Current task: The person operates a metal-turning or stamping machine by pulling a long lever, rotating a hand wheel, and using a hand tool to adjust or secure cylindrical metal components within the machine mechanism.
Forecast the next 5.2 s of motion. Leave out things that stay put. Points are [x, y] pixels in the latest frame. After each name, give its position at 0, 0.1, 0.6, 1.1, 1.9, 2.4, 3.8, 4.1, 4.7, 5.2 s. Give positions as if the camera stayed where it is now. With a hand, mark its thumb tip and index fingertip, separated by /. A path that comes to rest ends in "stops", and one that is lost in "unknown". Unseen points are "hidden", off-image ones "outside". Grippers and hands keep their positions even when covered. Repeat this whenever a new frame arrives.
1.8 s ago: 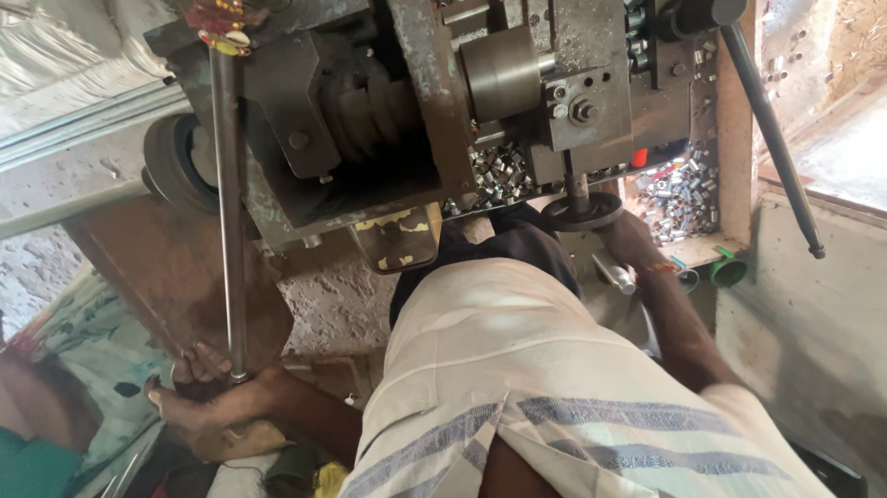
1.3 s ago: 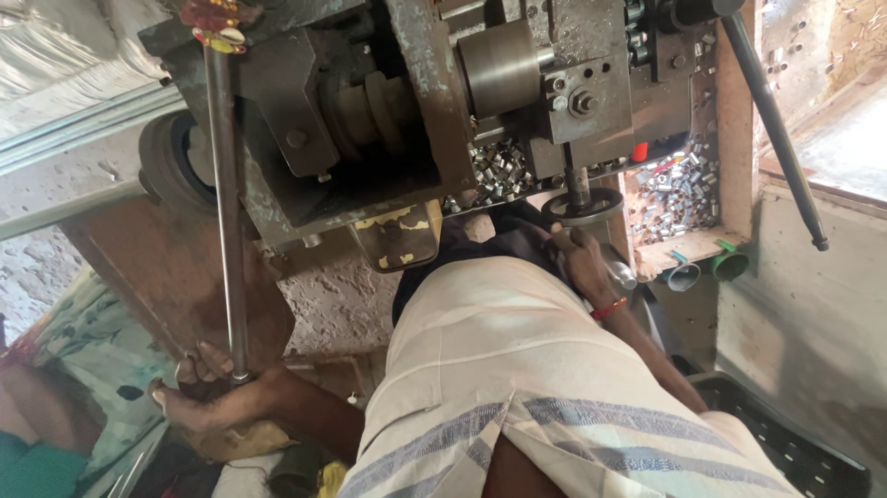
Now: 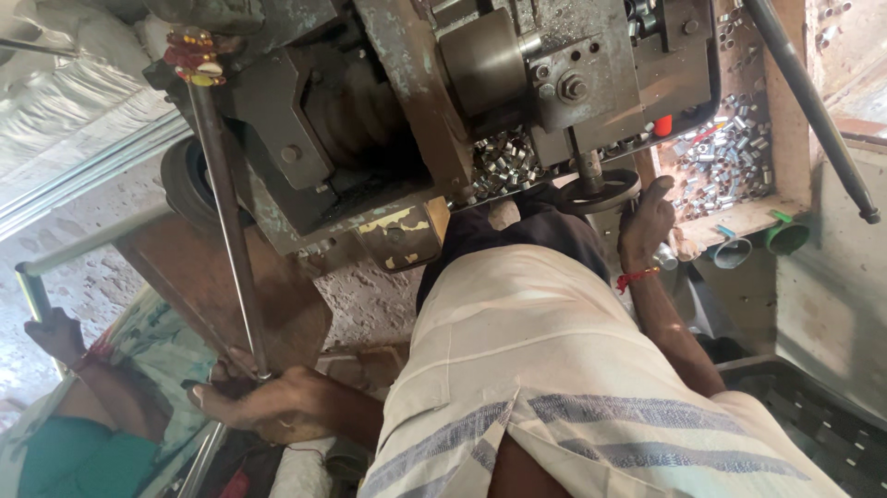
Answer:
long steel lever: [231, 230] [229, 230] [241, 220] [240, 226] [236, 231] [236, 227] [255, 223] [261, 222] [242, 224] [246, 222]
left hand: [206, 396]/[196, 385] [204, 393]/[196, 384] [198, 389]/[202, 368] [209, 403]/[194, 384] [196, 398]/[182, 388] [191, 396]/[182, 388] [219, 385]/[204, 384] [210, 388]/[195, 368] [197, 391]/[180, 380] [205, 392]/[186, 380]
right hand: [671, 180]/[624, 208] [670, 179]/[623, 209] [548, 212]/[557, 206] [570, 203]/[566, 196] [568, 203]/[571, 197] [654, 187]/[618, 222] [572, 203]/[562, 195] [618, 205]/[611, 200] [642, 182]/[614, 209] [613, 203]/[599, 209]

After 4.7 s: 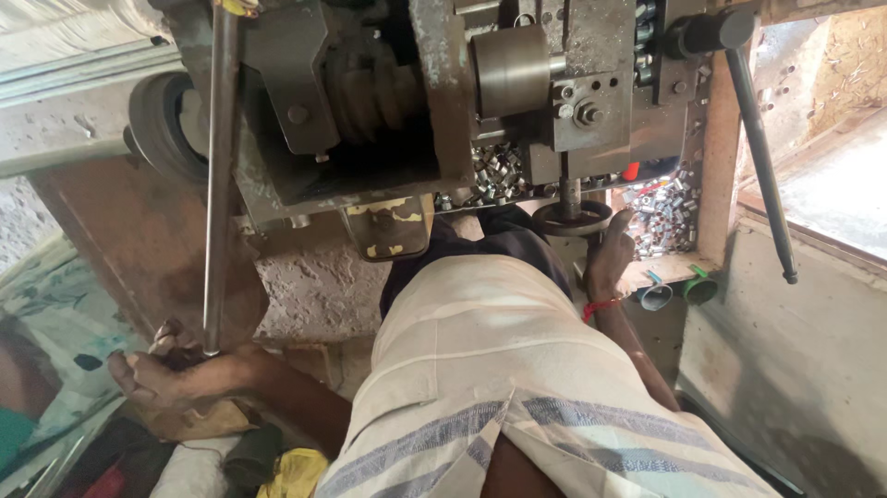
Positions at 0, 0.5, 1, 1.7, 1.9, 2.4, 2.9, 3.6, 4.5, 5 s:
left hand: [135, 363]/[110, 348] [143, 365]/[117, 350] [148, 374]/[119, 349] [137, 370]/[113, 353] [137, 372]/[115, 350] [135, 371]/[113, 354] [135, 366]/[113, 346] [131, 381]/[118, 349] [133, 366]/[107, 353] [142, 365]/[113, 354]
right hand: [626, 210]/[594, 233] [592, 227]/[576, 231] [547, 243]/[537, 248] [576, 219]/[572, 214] [550, 234]/[545, 243] [634, 211]/[597, 243] [530, 220]/[535, 216] [531, 225]/[531, 219] [596, 221]/[621, 211] [584, 223]/[566, 231]

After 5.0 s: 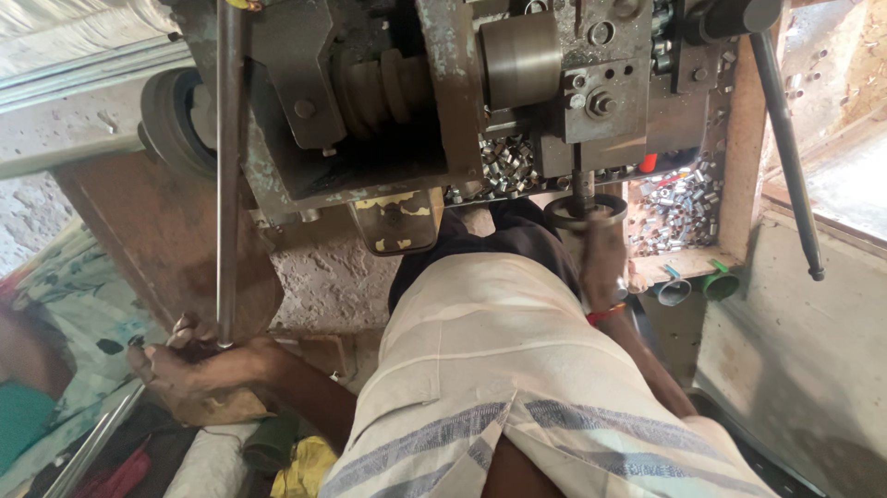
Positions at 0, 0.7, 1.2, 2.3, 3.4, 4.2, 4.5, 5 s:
left hand: [158, 359]/[131, 347] [202, 353]/[168, 357] [147, 359]/[128, 344] [156, 360]/[143, 338] [177, 358]/[148, 358] [156, 369]/[138, 351] [155, 370]/[139, 355] [148, 367]/[142, 349]
right hand: [598, 219]/[580, 227] [584, 222]/[572, 216] [567, 219]/[567, 211] [542, 228]/[540, 229] [594, 225]/[583, 216] [602, 229]/[590, 227] [569, 228]/[562, 237] [641, 214]/[624, 229]

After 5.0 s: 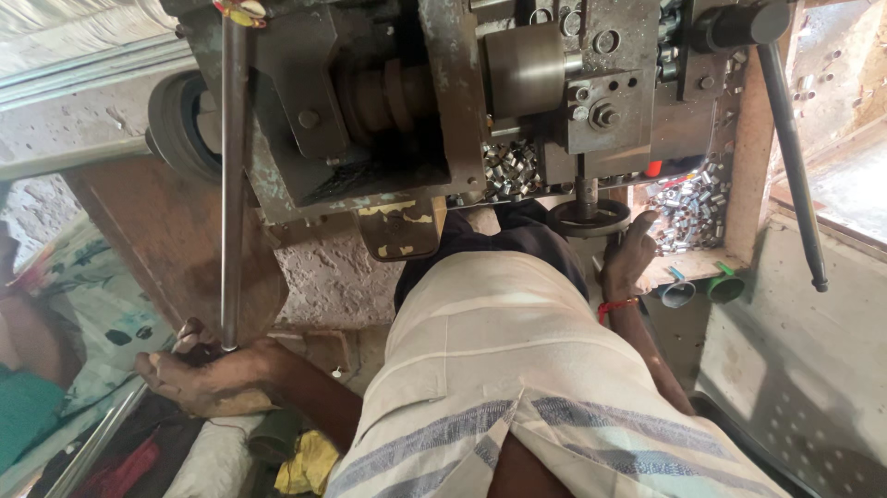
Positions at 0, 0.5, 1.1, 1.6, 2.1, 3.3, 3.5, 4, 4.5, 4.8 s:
left hand: [155, 366]/[149, 348] [158, 360]/[144, 343] [213, 344]/[186, 365] [156, 361]/[142, 346] [159, 362]/[144, 346] [177, 359]/[177, 344] [153, 358]/[141, 344] [158, 365]/[146, 350] [155, 361]/[141, 345] [173, 360]/[157, 343]
right hand: [645, 217]/[627, 232] [555, 237]/[544, 221] [579, 227]/[575, 219] [571, 224]/[569, 221] [644, 215]/[615, 220] [573, 219]/[574, 217] [556, 241]/[553, 245] [611, 222]/[593, 234] [651, 217]/[617, 244] [585, 227]/[577, 227]

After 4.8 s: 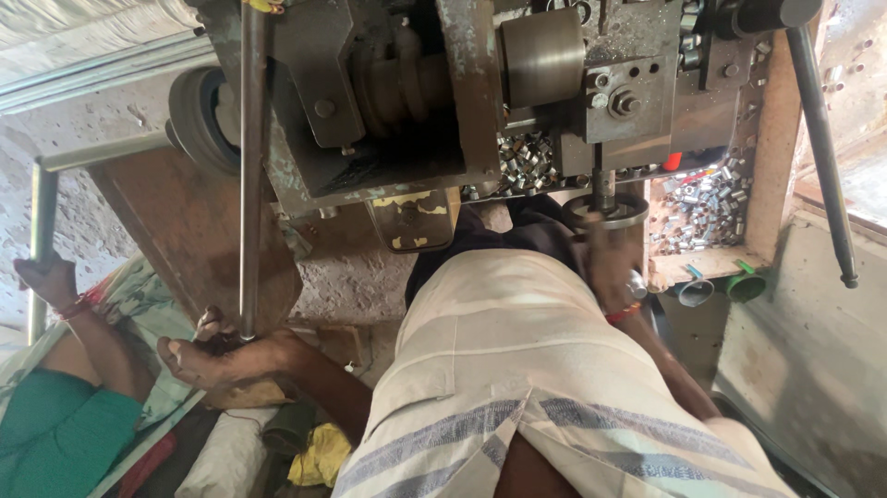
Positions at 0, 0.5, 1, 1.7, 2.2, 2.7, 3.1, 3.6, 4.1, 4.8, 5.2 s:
long steel lever: [252, 174] [250, 176] [247, 173] [246, 172] [239, 179] [267, 196] [271, 201] [256, 180] [250, 174] [241, 175] [250, 174]
left hand: [187, 354]/[171, 336] [186, 355]/[165, 332] [201, 333]/[168, 344] [185, 347]/[168, 340] [181, 352]/[153, 356] [201, 346]/[183, 333] [196, 353]/[185, 330] [204, 337]/[190, 347] [188, 356]/[177, 337] [182, 357]/[163, 341] [187, 357]/[181, 337]
right hand: [598, 221]/[590, 221] [565, 238]/[554, 233] [591, 234]/[584, 238] [646, 212]/[647, 207] [639, 215]/[671, 196] [622, 236]/[617, 235] [579, 214]/[572, 202] [579, 221]/[581, 211] [681, 206]/[631, 220] [582, 220]/[579, 213] [575, 218]/[574, 215]

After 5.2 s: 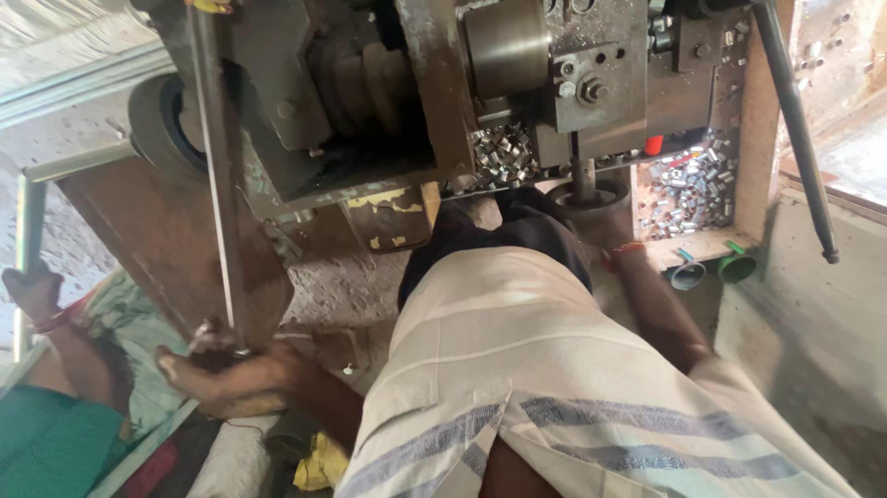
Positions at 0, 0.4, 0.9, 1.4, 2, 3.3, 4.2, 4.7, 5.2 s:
left hand: [169, 368]/[163, 349] [155, 369]/[144, 355] [169, 371]/[153, 357] [167, 371]/[157, 350] [158, 364]/[150, 350] [159, 362]/[148, 346] [163, 360]/[151, 347] [171, 357]/[149, 356] [160, 364]/[151, 347]
right hand: [559, 209]/[558, 205] [578, 229]/[569, 224] [637, 193]/[600, 212] [659, 191]/[620, 226] [611, 213]/[605, 209] [653, 197]/[608, 204] [610, 216]/[600, 216] [567, 208]/[563, 200] [561, 216]/[557, 217]

